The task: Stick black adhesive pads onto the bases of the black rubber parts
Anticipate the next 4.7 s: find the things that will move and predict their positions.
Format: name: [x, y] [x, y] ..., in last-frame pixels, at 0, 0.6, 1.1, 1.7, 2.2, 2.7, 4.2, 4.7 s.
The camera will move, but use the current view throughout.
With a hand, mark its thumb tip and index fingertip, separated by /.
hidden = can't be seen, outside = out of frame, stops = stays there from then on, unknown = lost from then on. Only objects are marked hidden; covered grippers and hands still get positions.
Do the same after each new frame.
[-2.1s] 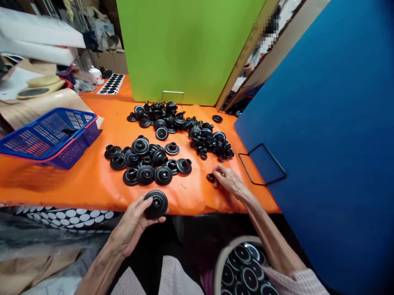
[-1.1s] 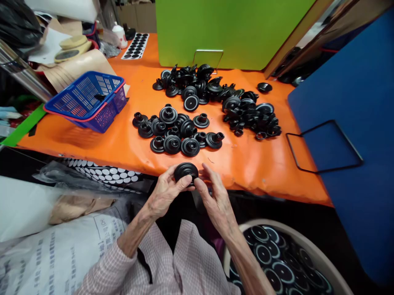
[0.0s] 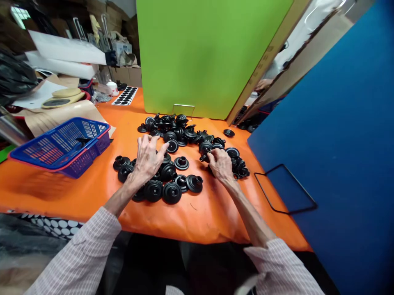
black rubber disc part: hidden [173, 214] [170, 213] [174, 214] [172, 214] [168, 201] hidden hidden
small black cap: hidden [218, 175] [183, 218] [176, 228] [174, 231] [169, 214] hidden hidden
black rubber disc part: hidden hidden hidden hidden hidden hidden [199, 150] [188, 172]
left hand: [167, 147]/[163, 141] [174, 206]/[177, 205] [173, 213]/[174, 207] [180, 225]/[180, 211] [174, 227]/[174, 209] [169, 202]/[170, 194] [201, 141]/[201, 145] unknown
right hand: [208, 153]/[207, 156] [215, 173]/[216, 172] [183, 223]/[182, 213] [179, 225]/[178, 216] [176, 231]/[180, 210] [183, 208]/[179, 196] [204, 154]/[204, 145] [207, 153]/[209, 146]

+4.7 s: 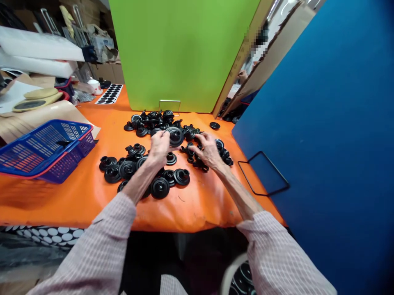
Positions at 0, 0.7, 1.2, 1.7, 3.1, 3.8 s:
black rubber disc part: [174, 168] [151, 221] [156, 218] [154, 221] [156, 220] [150, 223]
small black cap: hidden [202, 189] [168, 222] [160, 231] [156, 233] hidden
right hand: [193, 148]/[194, 141] [205, 186]/[202, 189] [167, 229]/[165, 216] [164, 233]/[162, 214] [156, 234]/[163, 212] [153, 228]/[149, 211]

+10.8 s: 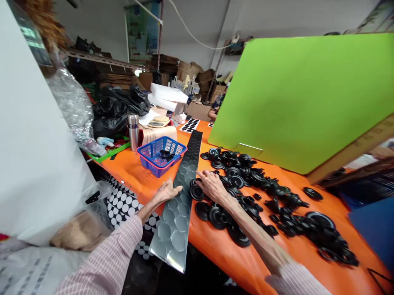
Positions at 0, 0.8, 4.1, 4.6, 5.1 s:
long strip of black adhesive pads: [183, 187] [188, 177] stops
right hand: [197, 180]/[196, 175] outside unknown

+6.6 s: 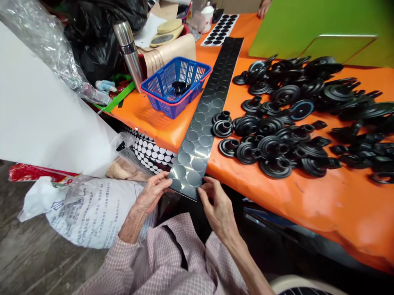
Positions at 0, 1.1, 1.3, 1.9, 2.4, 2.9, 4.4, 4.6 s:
round black adhesive pad: [178, 172] [187, 176] [187, 175] [241, 165] [249, 182] [245, 186] [230, 185] [229, 184]
black rubber disc part: [229, 147] [229, 147] [229, 147] [223, 141] [214, 163] [219, 179] [215, 182] [214, 181]
left hand: [175, 178]/[177, 176] [169, 171]/[165, 176] [191, 171]/[188, 176] [237, 143]/[233, 138] [226, 160]/[228, 160] [237, 190]/[233, 167] [235, 188]/[229, 173] [234, 187]/[226, 172]
right hand: [202, 185]/[202, 177] [200, 182]/[192, 178] [196, 187]/[189, 179] [258, 170]/[248, 171] [263, 183]/[260, 181] [263, 190]/[254, 194] [244, 189]/[240, 193] [242, 188]/[241, 189]

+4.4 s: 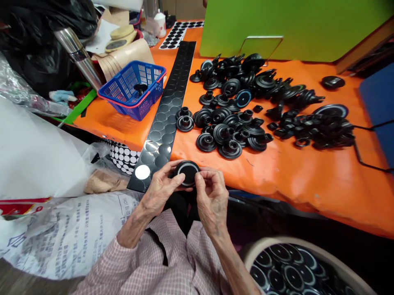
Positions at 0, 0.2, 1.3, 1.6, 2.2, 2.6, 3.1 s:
black rubber disc part: [187, 174] [186, 173] [142, 88] stops
round black adhesive pad: [156, 175] [156, 175] [156, 175] [156, 175] [160, 174] [165, 175] [221, 159]
left hand: [188, 174]/[186, 163] [187, 173]/[184, 162] [140, 164]/[142, 164] [147, 177]/[149, 171] [151, 179]/[152, 172] [138, 166]/[136, 172] [215, 146]/[212, 137]
right hand: [199, 174]/[198, 178] [196, 173]/[198, 174] [175, 185]/[174, 176] [160, 181]/[158, 172] [160, 180]/[157, 177] [172, 177]/[161, 178] [227, 161]/[221, 167]

